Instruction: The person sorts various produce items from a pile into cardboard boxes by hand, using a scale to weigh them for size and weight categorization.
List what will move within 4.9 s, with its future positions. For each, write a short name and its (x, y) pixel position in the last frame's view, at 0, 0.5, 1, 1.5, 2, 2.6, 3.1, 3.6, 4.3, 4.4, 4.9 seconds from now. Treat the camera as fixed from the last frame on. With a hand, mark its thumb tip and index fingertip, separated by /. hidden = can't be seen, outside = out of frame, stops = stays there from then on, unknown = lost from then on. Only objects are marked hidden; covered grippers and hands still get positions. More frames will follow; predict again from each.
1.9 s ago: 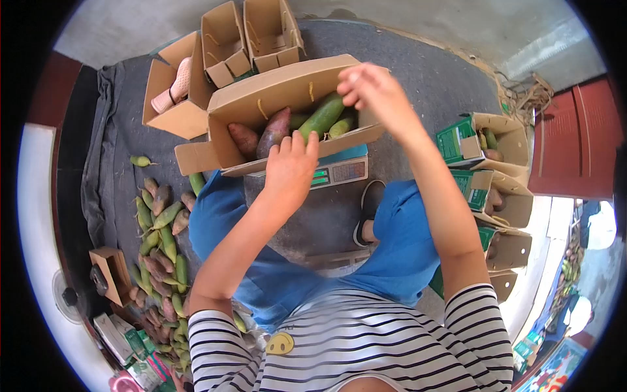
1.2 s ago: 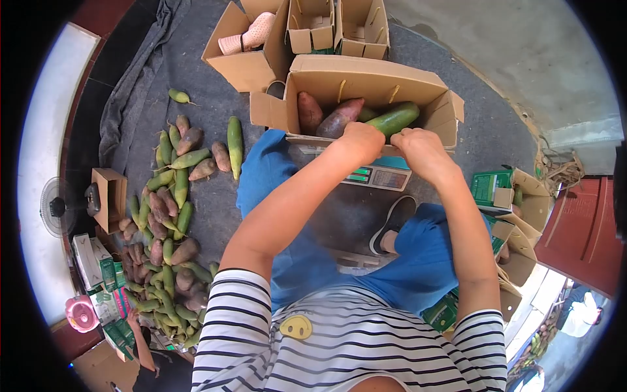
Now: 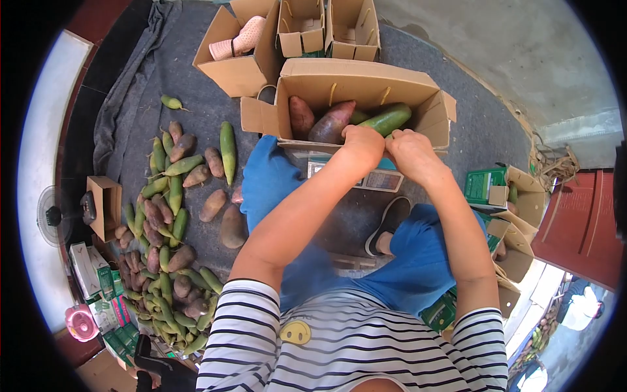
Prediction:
cardboard box of green and purple produce: (358, 108) (357, 107) (368, 113) (380, 118) (364, 118) (362, 114) (361, 111) (363, 114) (374, 117) stops
empty green-printed cardboard box: hidden hidden (554, 333) (554, 333) (525, 259) (572, 118) (446, 37) (413, 38) (410, 43) stops
left hand: (371, 153)/(368, 148) (369, 158)/(367, 149) (287, 114)/(261, 109) (286, 112)/(279, 114) (288, 113)/(281, 113) (285, 113)/(276, 111) (286, 112)/(276, 109) (290, 111)/(279, 115) stops
right hand: (389, 151)/(393, 150) (390, 152)/(392, 151) (434, 109)/(437, 106) (453, 134)/(457, 131) (541, 312)/(534, 313) (561, 161)/(566, 157) (444, 49)/(446, 49) (415, 50)/(413, 45) (441, 128)/(443, 128) stops

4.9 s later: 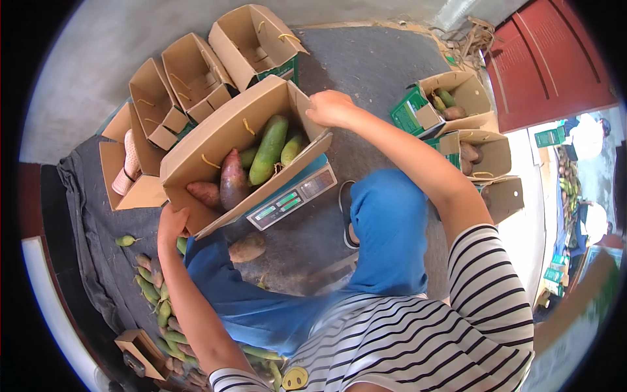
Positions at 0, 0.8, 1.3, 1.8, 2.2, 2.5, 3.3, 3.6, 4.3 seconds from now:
cardboard box of green and purple produce: (245, 157) (246, 157) (244, 158) (248, 157) (244, 165) (241, 163) (230, 162) (228, 162) (237, 167)
empty green-printed cardboard box: (578, 309) (578, 309) (488, 105) (373, 7) (320, 41) (318, 56) stops
cardboard box of brownish produce: (472, 155) (472, 155) (472, 155) (472, 155) (472, 155) (463, 144) (470, 224) (464, 276) (459, 281)
left hand: (187, 208)/(188, 208) (185, 208)/(184, 208) (186, 210)/(186, 208) (186, 209)/(187, 207) (187, 212)/(185, 210) (182, 213)/(182, 210) (174, 209)/(173, 205) (174, 208)/(173, 203) (178, 214)/(179, 208)
right hand: (308, 113)/(317, 110) (548, 164)/(560, 175) (492, 94)/(493, 92) (370, 14)/(378, 13) (306, 64)/(307, 58) (464, 141)/(460, 134) (482, 253)/(481, 252) (478, 297)/(477, 298) (456, 123)/(452, 119)

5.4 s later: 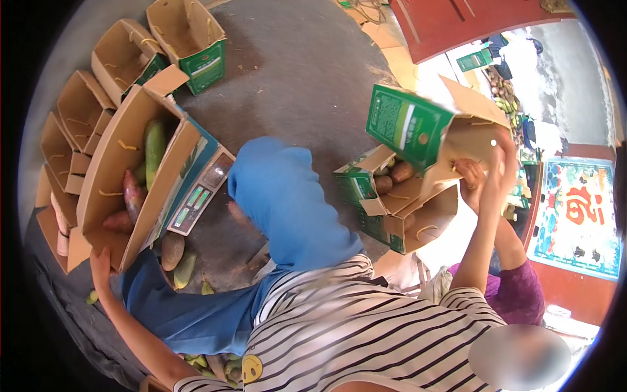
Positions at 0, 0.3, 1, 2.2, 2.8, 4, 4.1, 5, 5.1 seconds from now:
cardboard box of green and purple produce: (139, 176) (140, 174) (145, 175) (367, 109) (381, 107) stops
green-printed cardboard box with open flaps: (436, 132) (396, 130) (218, 22) (272, 13) (229, 14) (274, 55) (249, 51) (144, 160) (142, 169)
left hand: (105, 247)/(104, 244) (107, 245)/(107, 246) (104, 244)/(106, 245) (332, 107)/(330, 116) (185, 230)/(181, 223) (182, 232)/(172, 226) (180, 233)/(170, 228) stops
right hand: (470, 160)/(476, 143) (395, 92)/(390, 92) (223, 23)/(224, 13) (428, 86)/(431, 88) (249, 25)/(250, 20) (257, 70)/(264, 67) (241, 66)/(249, 62) (171, 171)/(165, 164) (165, 177)/(149, 163)

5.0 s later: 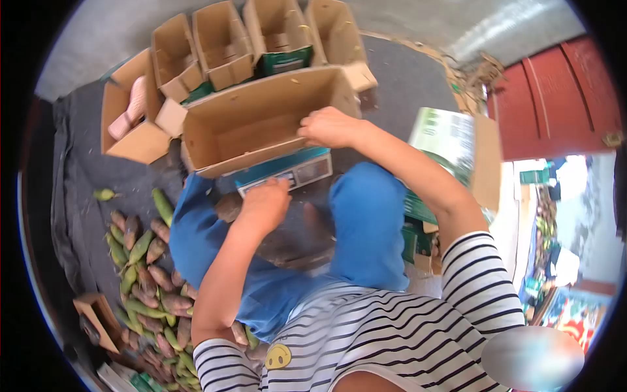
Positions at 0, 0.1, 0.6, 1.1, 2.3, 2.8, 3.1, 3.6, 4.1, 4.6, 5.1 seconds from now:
empty green-printed cardboard box: (453, 162) (453, 162) (403, 131) (418, 132) (380, 56) stops
empty green-printed cardboard box: hidden hidden hidden hidden hidden hidden hidden hidden (457, 154) (443, 143) (446, 142)
plump purple-brown fruit: (315, 220) (315, 220) (315, 220) (315, 220) (315, 220) (306, 232) (300, 241) (262, 111) (283, 149) stops
left hand: (288, 199)/(281, 190) (287, 197)/(280, 187) (288, 197)/(282, 187) (294, 199)/(288, 190) (266, 199)/(259, 194) (267, 193)/(260, 186) (255, 175)/(248, 165) (231, 170)/(231, 164) (239, 175)/(239, 175) (237, 180)/(240, 173) (244, 175)/(240, 173)
right hand: (312, 144)/(310, 136) (322, 145)/(313, 126) (389, 124)/(400, 134) (421, 118)/(422, 116) (317, 221)/(310, 219) (308, 232)/(299, 232) (312, 240)/(288, 227) (274, 130)/(262, 96) (277, 147)/(260, 128) (459, 120)/(464, 120) (425, 136)/(426, 126)

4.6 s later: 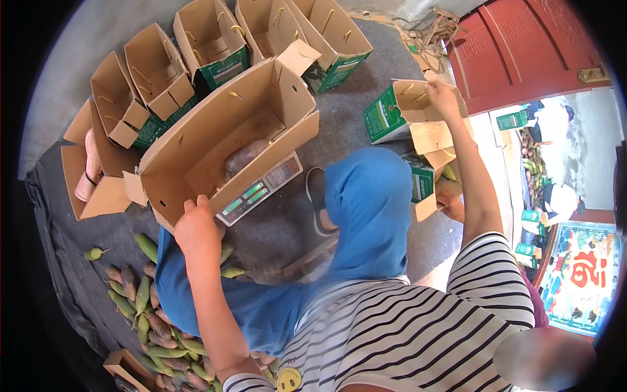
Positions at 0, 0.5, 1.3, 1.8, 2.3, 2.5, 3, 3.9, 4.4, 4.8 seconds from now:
empty green-printed cardboard box: (411, 112) (415, 109) (402, 75) (364, 42) stops
long green fruit: hidden hidden hidden hidden hidden hidden hidden hidden (113, 239) (175, 195)
left hand: (202, 216)/(202, 209) (207, 209)/(202, 209) (209, 207)/(204, 205) (208, 203)/(205, 200) (213, 210)/(205, 202) (219, 207)/(207, 197) (135, 273)/(122, 266) (203, 281)/(199, 285) (123, 287)/(103, 295) (179, 218)/(160, 212)
right hand: (424, 84)/(429, 83) (391, 108)/(390, 97) (407, 94)/(412, 90) (354, 48)/(358, 44) (359, 76)/(357, 66) (358, 104)/(351, 88) (266, 186)/(243, 161) (257, 165)/(250, 163) (259, 170)/(253, 168) (254, 168)/(252, 168)

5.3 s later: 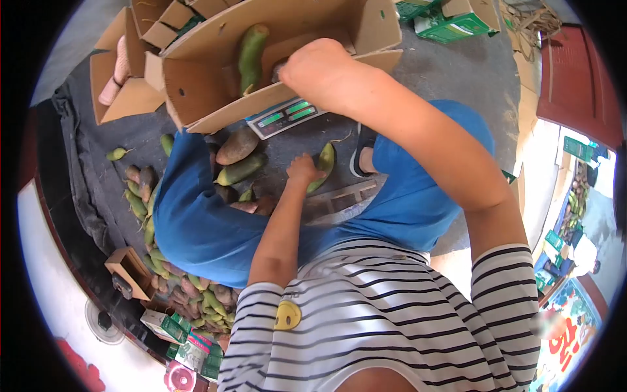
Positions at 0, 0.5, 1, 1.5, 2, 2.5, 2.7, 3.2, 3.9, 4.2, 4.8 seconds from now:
green-printed cardboard box with open flaps: (276, 57) (286, 47) (308, 40) (304, 46) (297, 36) (296, 31) (297, 29) (265, 45) (227, 76) (254, 49) (275, 48)
empty green-printed cardboard box: (528, 230) (528, 230) (528, 230) (528, 230) (495, 200) (529, 54) (512, 22) (501, 24) stops
curved green fruit with a stem: (322, 167) (342, 159) (207, 50) (242, 64) stops
long yellow-green fruit: hidden hidden hidden hidden hidden hidden hidden hidden (210, 247) (208, 242) (105, 158)
left hand: (321, 174)/(304, 160) (339, 183)/(331, 162) (228, 76)/(209, 48) (262, 104)/(256, 82) (261, 95)/(256, 87) (263, 96)/(259, 88) (263, 93)/(259, 85) (267, 99)/(255, 72) (220, 247)/(207, 251) (224, 246)/(210, 252) (122, 147)/(108, 143)
right hand: (302, 81)/(300, 81) (306, 81)/(303, 83) (294, 96)/(282, 86) (567, 97)/(562, 77) (514, 165)/(509, 165) (508, 67)/(508, 68) (503, 43)/(505, 41) (511, 30)/(513, 19) (298, 80)/(269, 52) (315, 73)/(308, 64) (319, 69)/(310, 67)

